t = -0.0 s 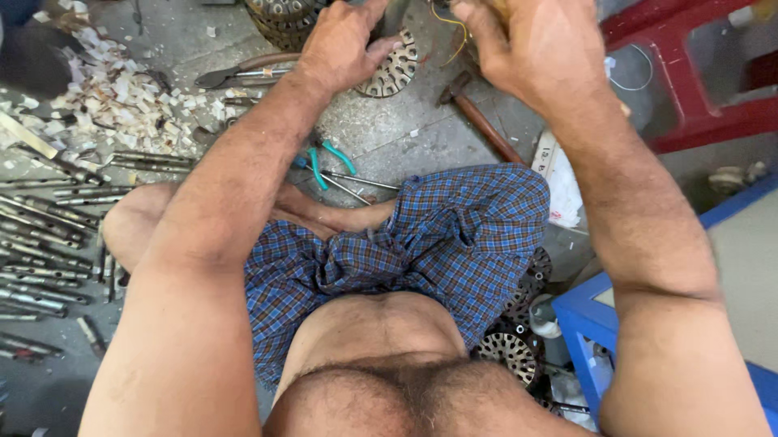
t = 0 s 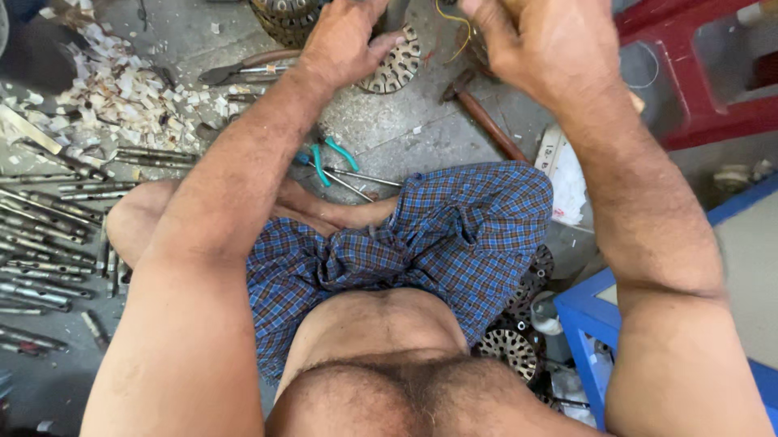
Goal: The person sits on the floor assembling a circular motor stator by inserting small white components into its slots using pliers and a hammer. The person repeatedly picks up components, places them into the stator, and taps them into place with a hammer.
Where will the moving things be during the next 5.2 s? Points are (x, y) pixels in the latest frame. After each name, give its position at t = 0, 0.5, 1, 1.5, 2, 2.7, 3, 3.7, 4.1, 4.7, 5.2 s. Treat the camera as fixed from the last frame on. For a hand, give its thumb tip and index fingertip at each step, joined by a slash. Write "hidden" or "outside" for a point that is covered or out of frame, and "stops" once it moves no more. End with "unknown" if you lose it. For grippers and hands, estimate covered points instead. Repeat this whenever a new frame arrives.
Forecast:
blue-headed hammer with wooden handle: (508, 10) (510, 20) outside (455, 127) (444, 180) stops
round slotted stator with shaft: (388, 57) (388, 57) (388, 57) (388, 57) (388, 57) (445, 79) (411, 172) (415, 220) (422, 211) (401, 211) (402, 223)
long steel pipe: (391, 12) (394, 15) (391, 6) (289, 22) (337, 80) (295, 125) stops
left hand: (394, 46)/outside (406, 42)/(391, 12) (398, 31)/outside (310, 40)/(281, 33) (325, 95)/(323, 89) (366, 93)/(364, 63) (339, 139)/(367, 160) (373, 137)/(389, 185) (374, 170)/(373, 134) (380, 218)/(372, 220) (389, 230)/(386, 219)
right hand: (490, 18)/(499, 16) (507, 30)/(517, 7) outside (441, 134)/(449, 107) (380, 109)/outside (466, 130)/(446, 37) (461, 198)/(404, 149) (459, 256)/(415, 172) (499, 201)/(389, 194) (469, 187)/(397, 183) (419, 264)/(431, 240)

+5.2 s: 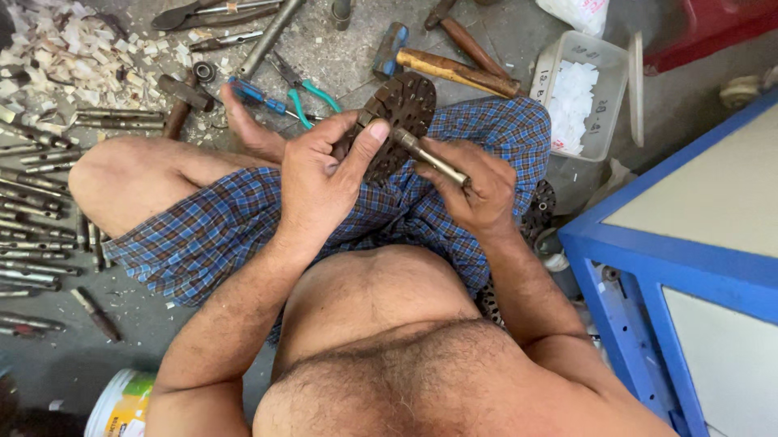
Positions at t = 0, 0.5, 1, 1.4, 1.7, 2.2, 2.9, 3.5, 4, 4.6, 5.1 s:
blue-headed hammer with wooden handle: (433, 66) (433, 66) (433, 66) (433, 66) (433, 66) (433, 66) (433, 66) (460, 63) stops
round slotted stator with shaft: (395, 126) (404, 158) (504, 185) (721, 225) (763, 166) (720, 88) hidden hidden hidden hidden hidden
teal-handled pliers: (304, 93) (304, 93) (304, 93) (304, 93) (304, 93) (304, 93) (304, 93) (304, 93) (332, 87) (312, 65) (301, 56)
blue-handled screwdriver: (280, 108) (280, 108) (280, 108) (280, 108) (280, 108) (280, 108) (280, 108) (280, 108) (290, 106) (249, 84) (217, 67)
thin steel rod: (354, 86) (354, 86) (354, 86) (354, 86) (354, 86) (354, 86) (354, 86) (354, 86) (354, 86) (332, 100) (341, 78)
left hand: (380, 129)/(376, 121) (382, 143)/(384, 141) (420, 168)/(417, 158) (364, 96)/(356, 87) (292, 91)/(285, 90) (252, 64)/(243, 71) (351, 70)/(337, 50) (321, 115)/(310, 99) (339, 119)/(341, 113) (312, 92)/(309, 82) (319, 83)/(312, 72)
right hand: (417, 171)/(427, 140) (501, 180)/(443, 209) (537, 180)/(514, 219) outside/(731, 233) outside outside/(775, 63) (592, 272)/(593, 267) (449, 93)/(446, 66) (396, 154)/(407, 113) (341, 109)/(342, 99) (363, 146)/(358, 129)

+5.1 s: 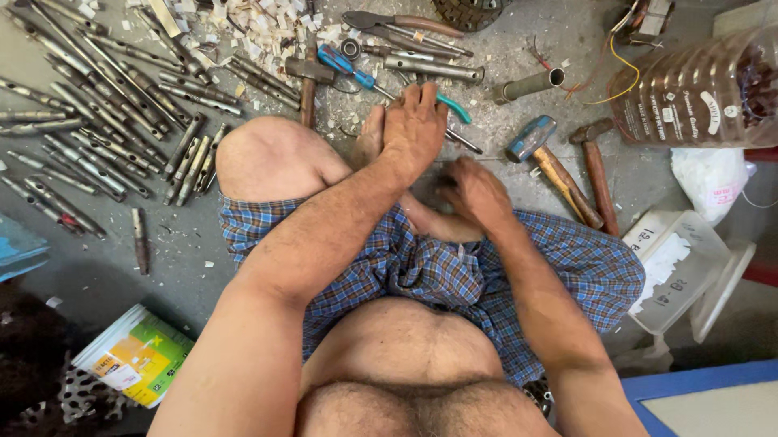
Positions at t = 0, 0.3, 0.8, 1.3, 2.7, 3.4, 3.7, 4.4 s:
round slotted stator without shaft: hidden hidden hidden hidden outside outside outside (537, 164)
left hand: (433, 124)/(431, 112) (450, 142)/(437, 129) (445, 128)/(439, 118) (470, 111)/(482, 76) (476, 82)/(483, 59) (480, 90)/(480, 66) (480, 94)/(481, 71) (478, 114)/(485, 122)
right hand: (442, 193)/(445, 176) (482, 220)/(494, 220) (470, 222)/(488, 221) (601, 88)/(617, 80) outside outside outside (480, 210)/(605, 165)

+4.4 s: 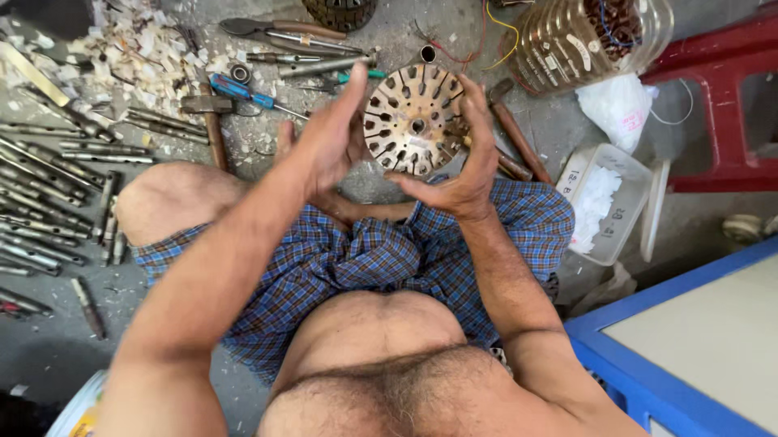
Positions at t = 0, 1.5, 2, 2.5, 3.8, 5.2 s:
blue-headed hammer with wooden handle: (504, 165) (504, 165) (506, 158) (506, 126) (486, 97) (500, 108)
round slotted stator without shaft: (416, 120) (423, 130) (431, 115) (430, 118) (428, 117) (432, 111)
left hand: (366, 92)/(382, 100) (418, 129)/(410, 113) (429, 160)/(416, 90) (436, 157)/(413, 85) (439, 151)/(416, 83) (437, 148)/(420, 78)
right hand: (387, 179)/(465, 103) (483, 160)/(498, 129) (444, 211)/(445, 186) (459, 180)/(465, 170) (454, 124)/(461, 120) (467, 115)/(478, 107)

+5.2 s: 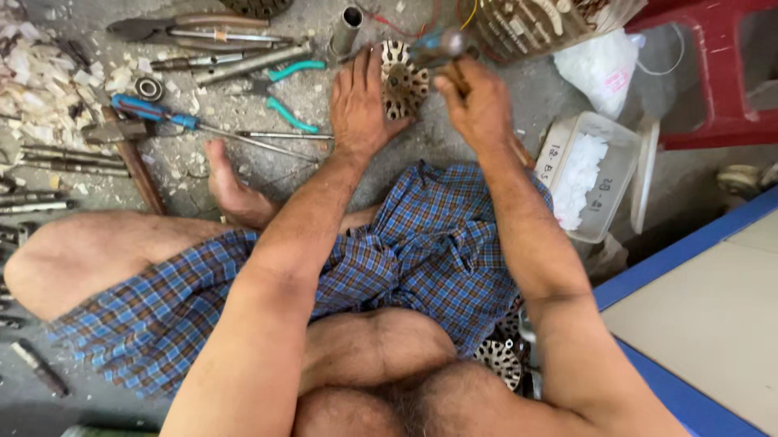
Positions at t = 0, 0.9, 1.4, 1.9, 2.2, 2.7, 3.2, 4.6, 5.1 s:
blue-headed hammer with wooden handle: (464, 83) (456, 112) (439, 110) (440, 100) (452, 102) (479, 148) (491, 143) stops
round slotted stator without shaft: (395, 80) (380, 96) (381, 94) (383, 87) (388, 90) (384, 95) (379, 151) (334, 138) (336, 138)
left hand: (409, 121)/(372, 42) (381, 110)/(339, 69) (395, 136)/(360, 59) (399, 132)/(361, 57) (399, 135)/(358, 56) (398, 138)/(379, 57) (331, 135)/(368, 142) (332, 158)/(330, 154) (340, 152)/(336, 152)
right hand: (435, 79)/(448, 67) (422, 111)/(442, 59) (406, 112)/(406, 61) (407, 108)/(400, 62) (424, 98)/(417, 54) (453, 162)/(447, 124) (411, 153)/(407, 127) (282, 94)/(273, 79) (169, 64)/(164, 39)

